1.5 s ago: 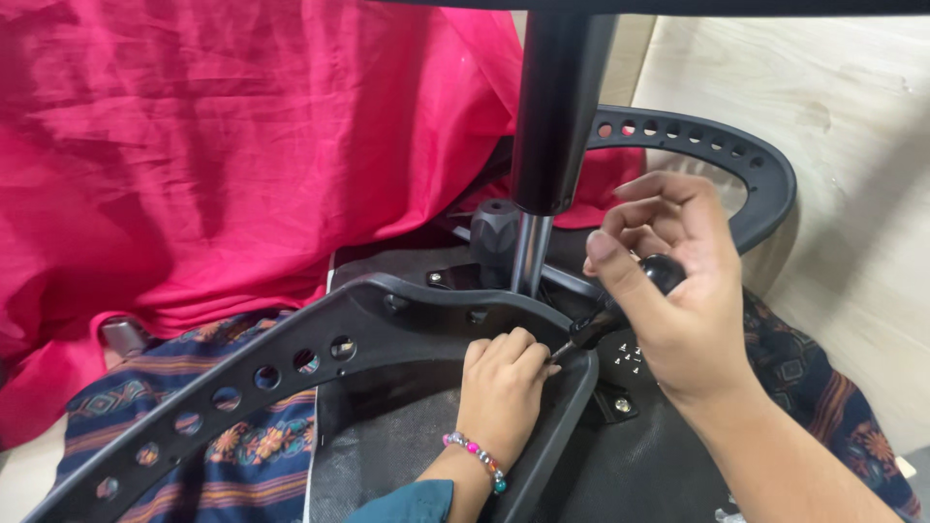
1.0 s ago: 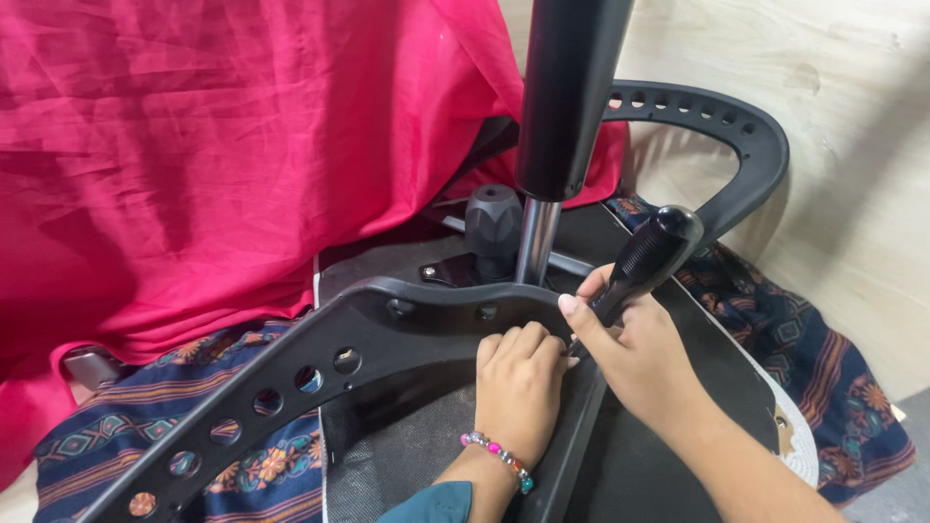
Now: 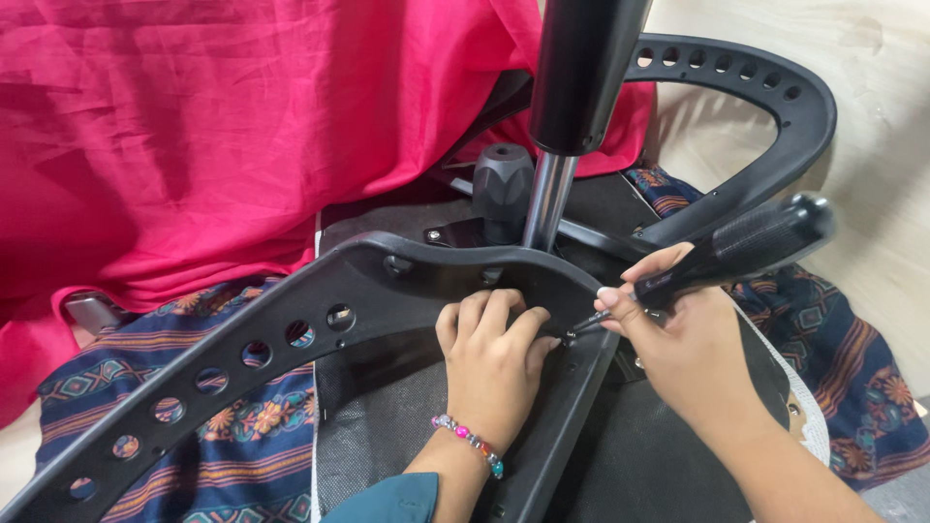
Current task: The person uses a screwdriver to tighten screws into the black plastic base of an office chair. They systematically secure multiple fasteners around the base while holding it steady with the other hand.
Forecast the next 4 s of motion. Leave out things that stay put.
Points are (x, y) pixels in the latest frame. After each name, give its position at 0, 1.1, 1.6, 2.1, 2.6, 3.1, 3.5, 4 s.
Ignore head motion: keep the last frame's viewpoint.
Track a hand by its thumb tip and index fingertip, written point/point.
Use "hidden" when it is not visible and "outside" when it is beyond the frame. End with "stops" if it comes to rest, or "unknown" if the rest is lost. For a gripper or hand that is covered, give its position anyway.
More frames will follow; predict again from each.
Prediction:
black-handled screwdriver: (697, 267) (848, 228) (742, 264) (679, 261) (670, 254) (696, 232) (709, 215) (685, 221)
black plastic armrest with holes: (355, 295) (352, 294) (352, 294) (352, 294) (352, 294) (363, 288) (268, 284) (195, 305)
left hand: (551, 342)/(544, 314) (661, 264)/(636, 277) (675, 283)/(667, 296) (647, 272)/(648, 256) (486, 304)/(487, 335) (444, 289)/(465, 305) (364, 271)/(376, 285) (313, 268)/(341, 295)
right hand: (610, 293)/(628, 283) (781, 240)/(788, 229) (699, 289)/(706, 274) (661, 299)/(666, 285) (653, 292)/(668, 283) (673, 246)/(672, 262) (695, 221)/(673, 237) (672, 219)/(650, 238)

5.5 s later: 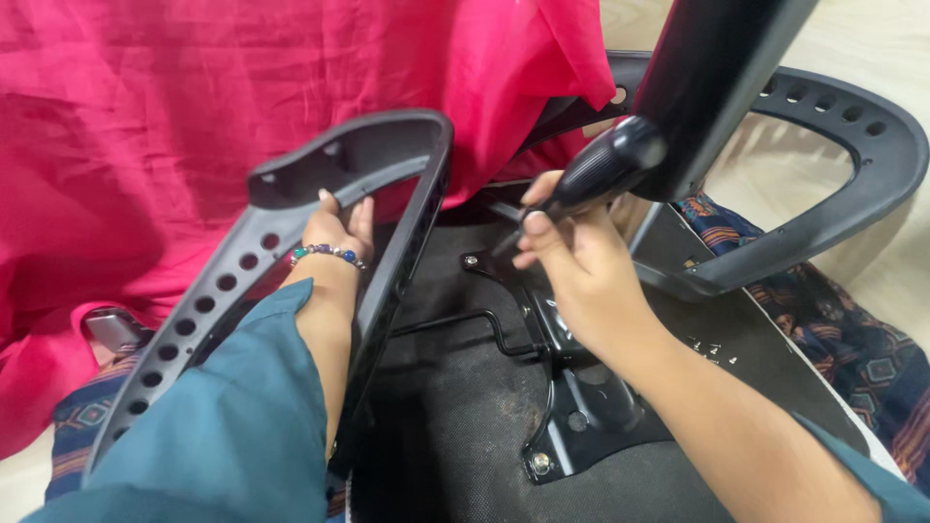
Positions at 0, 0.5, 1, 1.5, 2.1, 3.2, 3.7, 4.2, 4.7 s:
black-handled screwdriver: (574, 189) (523, 191) (514, 189) (510, 184) (508, 174) (511, 163) (516, 167) (511, 168) (508, 176)
black plastic armrest with holes: (282, 221) (289, 240) (280, 287) stops
bright pink cloth: (269, 94) (269, 94) (269, 94) (269, 94) (269, 94) (409, 149) (330, 160) (301, 199) (281, 229)
left hand: (322, 191)/(342, 188) (373, 191)/(363, 206) (466, 210)/(468, 196) (485, 240)/(487, 218) (488, 226)/(486, 220) (388, 93)/(401, 98) (448, 127)/(412, 141) (429, 123)/(430, 158) (504, 232)/(508, 219)
right hand: (529, 217)/(528, 202) (499, 211)/(507, 195) (494, 211)/(504, 194) (488, 206)/(498, 193) (472, 181)/(501, 176) (495, 182)/(525, 138) (500, 183)/(528, 144) (496, 183)/(519, 151) (480, 183)/(511, 163)

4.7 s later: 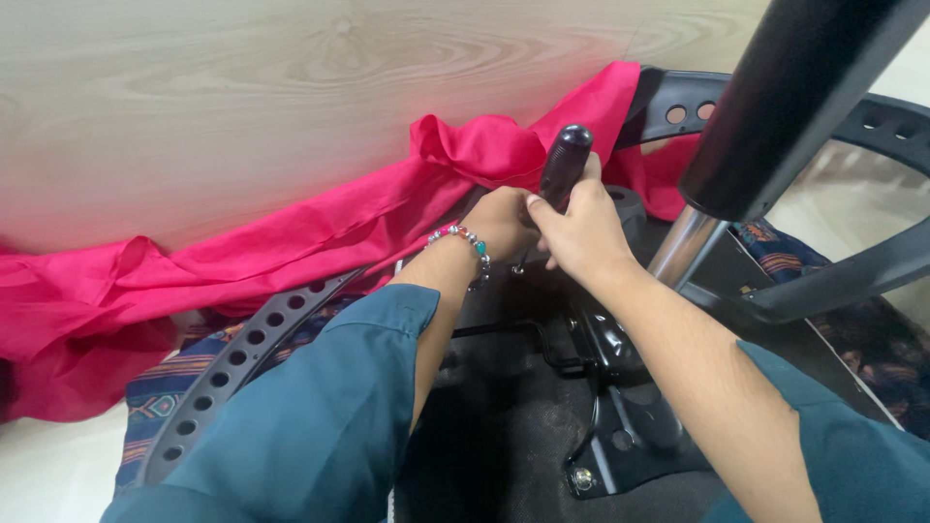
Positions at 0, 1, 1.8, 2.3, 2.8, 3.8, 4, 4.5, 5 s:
left hand: (546, 242)/(549, 229) (556, 231)/(546, 191) (558, 213)/(559, 178) (557, 211)/(559, 178) (555, 212)/(554, 176) (555, 208)/(560, 183) (549, 216)/(546, 192) (554, 223)/(553, 185) (548, 216)/(551, 184)
right hand: (529, 193)/(561, 174) (540, 176)/(566, 151) (569, 160)/(583, 134) (570, 153)/(581, 131) (557, 160)/(573, 130) (564, 154)/(579, 118) (554, 154)/(572, 121) (550, 164)/(577, 117) (548, 162)/(575, 124)

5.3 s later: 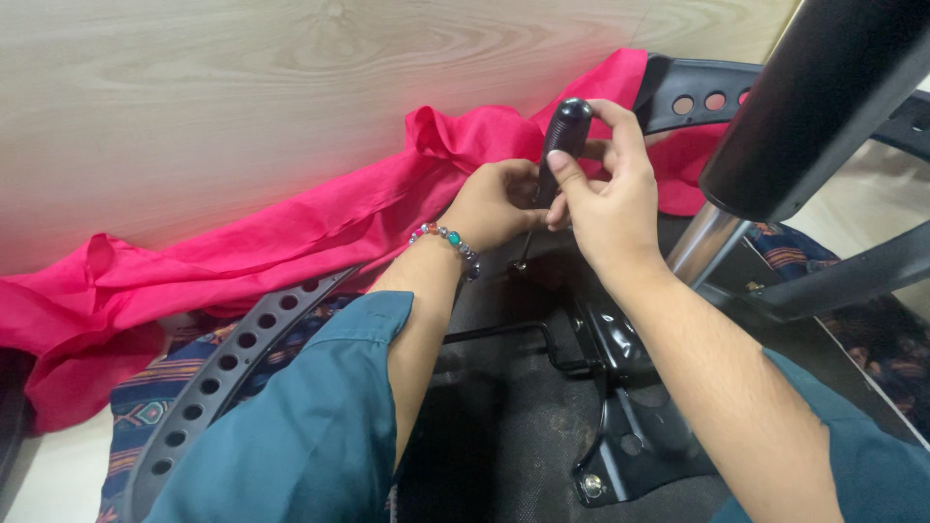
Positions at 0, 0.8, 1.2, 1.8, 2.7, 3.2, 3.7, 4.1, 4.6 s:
left hand: (553, 215)/(555, 181) (556, 212)/(551, 193) (555, 225)/(551, 191) (553, 228)/(550, 201) (535, 252)/(535, 244) (536, 239)/(536, 244) (537, 234)/(531, 244) (544, 229)/(535, 221) (538, 239)/(527, 245)
right hand: (552, 158)/(585, 111) (559, 154)/(576, 128) (567, 159)/(590, 125) (539, 171)/(570, 122) (537, 160)/(571, 142) (530, 177)/(560, 154) (532, 184)/(540, 165) (512, 184)/(549, 168) (528, 181)/(542, 157)

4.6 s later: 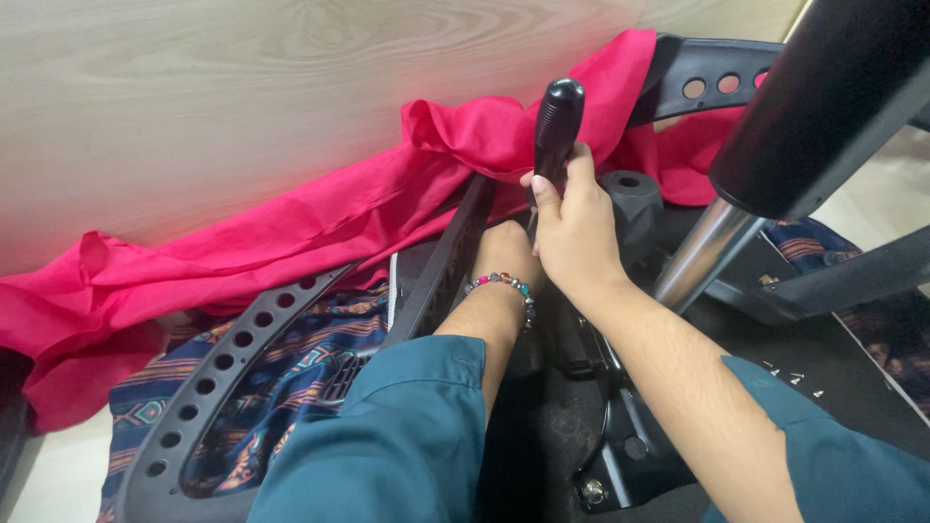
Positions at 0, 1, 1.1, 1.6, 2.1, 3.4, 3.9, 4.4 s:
black-handled screwdriver: (549, 157) (581, 301) (581, 301) (582, 302) (588, 302) (591, 309) (587, 305) (583, 307)
left hand: (544, 240)/(532, 246) (539, 254)/(528, 257) (545, 251)/(531, 256) (543, 267)/(528, 242) (548, 255)/(525, 227) (556, 271)/(530, 251) (552, 264)/(529, 239) (545, 263)/(530, 242)
right hand: (535, 183)/(550, 157) (554, 284)/(562, 268) (551, 281)/(560, 266) (548, 280)/(562, 264) (554, 279)/(571, 264) (553, 279)/(572, 262) (549, 279)/(569, 265) (547, 284)/(564, 265)

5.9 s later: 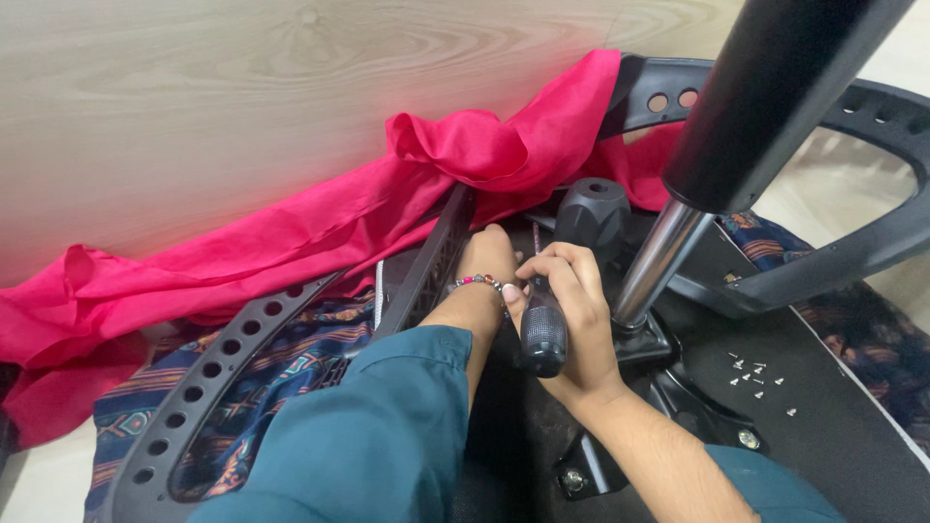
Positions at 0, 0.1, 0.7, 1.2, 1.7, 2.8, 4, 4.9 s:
black-handled screwdriver: (542, 308) (542, 308) (544, 299) (509, 240) (530, 190) (518, 184) (528, 178) (505, 186)
left hand: (517, 260)/(498, 248) (516, 250)/(502, 252) (521, 262)/(497, 247) (518, 249)/(511, 248) (519, 256)/(505, 245) (514, 255)/(501, 248) (519, 234)/(516, 247) (516, 236)/(513, 245)
right hand: (506, 292)/(523, 273) (508, 290)/(524, 272) (538, 293)/(536, 262) (494, 256)/(500, 231) (506, 212)/(521, 194) (496, 215)/(505, 196) (496, 202)/(509, 182) (475, 217)/(491, 194)

